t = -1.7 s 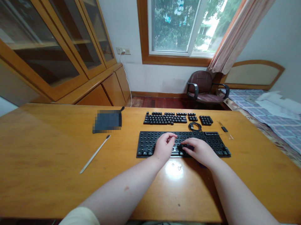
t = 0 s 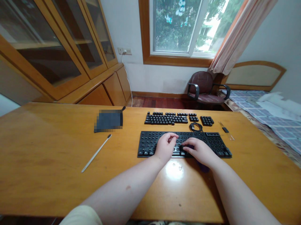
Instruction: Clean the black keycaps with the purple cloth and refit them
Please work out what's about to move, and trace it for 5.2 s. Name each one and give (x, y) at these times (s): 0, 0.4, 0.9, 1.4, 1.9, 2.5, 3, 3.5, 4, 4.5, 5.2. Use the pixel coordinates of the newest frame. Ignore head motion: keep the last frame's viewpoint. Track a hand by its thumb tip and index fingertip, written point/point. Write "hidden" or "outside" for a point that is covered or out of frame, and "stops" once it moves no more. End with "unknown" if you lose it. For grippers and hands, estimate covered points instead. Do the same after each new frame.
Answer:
purple cloth: (204, 167) (204, 168) (205, 168) (202, 169) (200, 159) (193, 146) hidden hidden hidden (182, 148) (182, 150)
black keyboard: (184, 144) (184, 144) (184, 144) (184, 144) (184, 144) (191, 148) (190, 148) (191, 147) (191, 148) (188, 145) (189, 146)
black keycap: (173, 124) (173, 124) (173, 124) (173, 124) (173, 124) (173, 124) (172, 124) (175, 125) (173, 124) (180, 133) (179, 135)
left hand: (175, 138)/(178, 138) (175, 138)/(178, 138) (177, 141)/(181, 141) (178, 147)/(182, 144) (174, 144)/(177, 140) (180, 150)/(182, 143) (181, 150)/(182, 144) (181, 150)/(182, 143) (188, 161)/(182, 143) (183, 154)/(180, 135) (176, 139)/(177, 135)
right hand: (184, 147)/(182, 147) (184, 149)/(182, 148) (184, 149)/(182, 149) (183, 148)/(182, 145) (194, 135)/(192, 134) (185, 127)/(185, 126) (175, 126)/(173, 125) (176, 127)/(175, 124) (174, 125)/(172, 123) (183, 134)/(183, 131) (182, 136)/(179, 135)

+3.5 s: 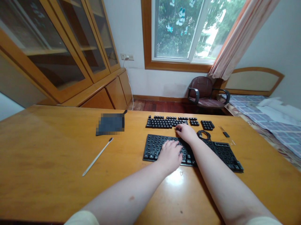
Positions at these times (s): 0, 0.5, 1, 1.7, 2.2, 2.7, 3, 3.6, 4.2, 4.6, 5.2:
purple cloth: hidden hidden (183, 152) (183, 154) (182, 141) (179, 149) stops
black keycap: (176, 129) (175, 128) (182, 137) (180, 139) (179, 139) (177, 138) stops
left hand: (182, 154)/(183, 148) (190, 165)/(183, 147) (184, 158)/(181, 139) (177, 143)/(178, 139) (176, 142)/(179, 140) (175, 141)/(177, 137) (174, 139)/(175, 136) (176, 140)/(176, 138) (175, 140)/(176, 138) (176, 140)/(173, 136) (175, 141)/(175, 135)
right hand: (177, 131)/(176, 128) (175, 129)/(173, 127) (184, 138)/(184, 135) (183, 140)/(180, 139) (185, 137)/(184, 131) (179, 139)/(179, 134) (178, 139)/(177, 137) (177, 142)/(178, 141) (177, 141)/(177, 141) (178, 139)/(177, 139) (178, 139)/(177, 138)

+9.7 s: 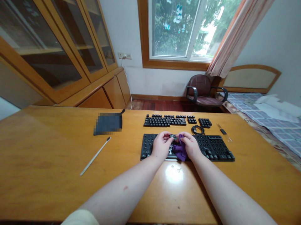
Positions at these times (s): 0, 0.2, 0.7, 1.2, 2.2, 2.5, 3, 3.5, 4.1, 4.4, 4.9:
purple cloth: (180, 149) (180, 149) (179, 150) (184, 147) (186, 148) (186, 148) (186, 147) (185, 148) (184, 144) (185, 142) hidden
black keycap: (172, 136) (172, 136) (173, 136) (181, 134) (180, 151) (180, 151) (180, 152) (180, 152) (180, 153) hidden hidden
right hand: (180, 138)/(177, 137) (181, 139)/(179, 138) (175, 138)/(174, 135) (182, 136)/(182, 132) (182, 154)/(182, 151) (182, 153)/(181, 151) (182, 151)/(181, 150) (182, 153)/(182, 151) (181, 152)/(184, 148) (179, 143)/(181, 145) (173, 126)/(171, 123)

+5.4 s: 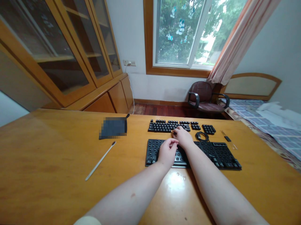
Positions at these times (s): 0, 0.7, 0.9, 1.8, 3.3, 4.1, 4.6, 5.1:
purple cloth: hidden (184, 146) (183, 150) (179, 147) (177, 149) (178, 149) (178, 148) (177, 146)
black keycap: (173, 133) (176, 140) (177, 143) (179, 141) stops
right hand: (174, 134)/(172, 132) (178, 143)/(177, 138) (178, 149)/(177, 142) (180, 141)/(179, 139) (178, 143)/(176, 143) (179, 142)/(177, 144) (179, 142)/(177, 142) (179, 143)/(177, 140)

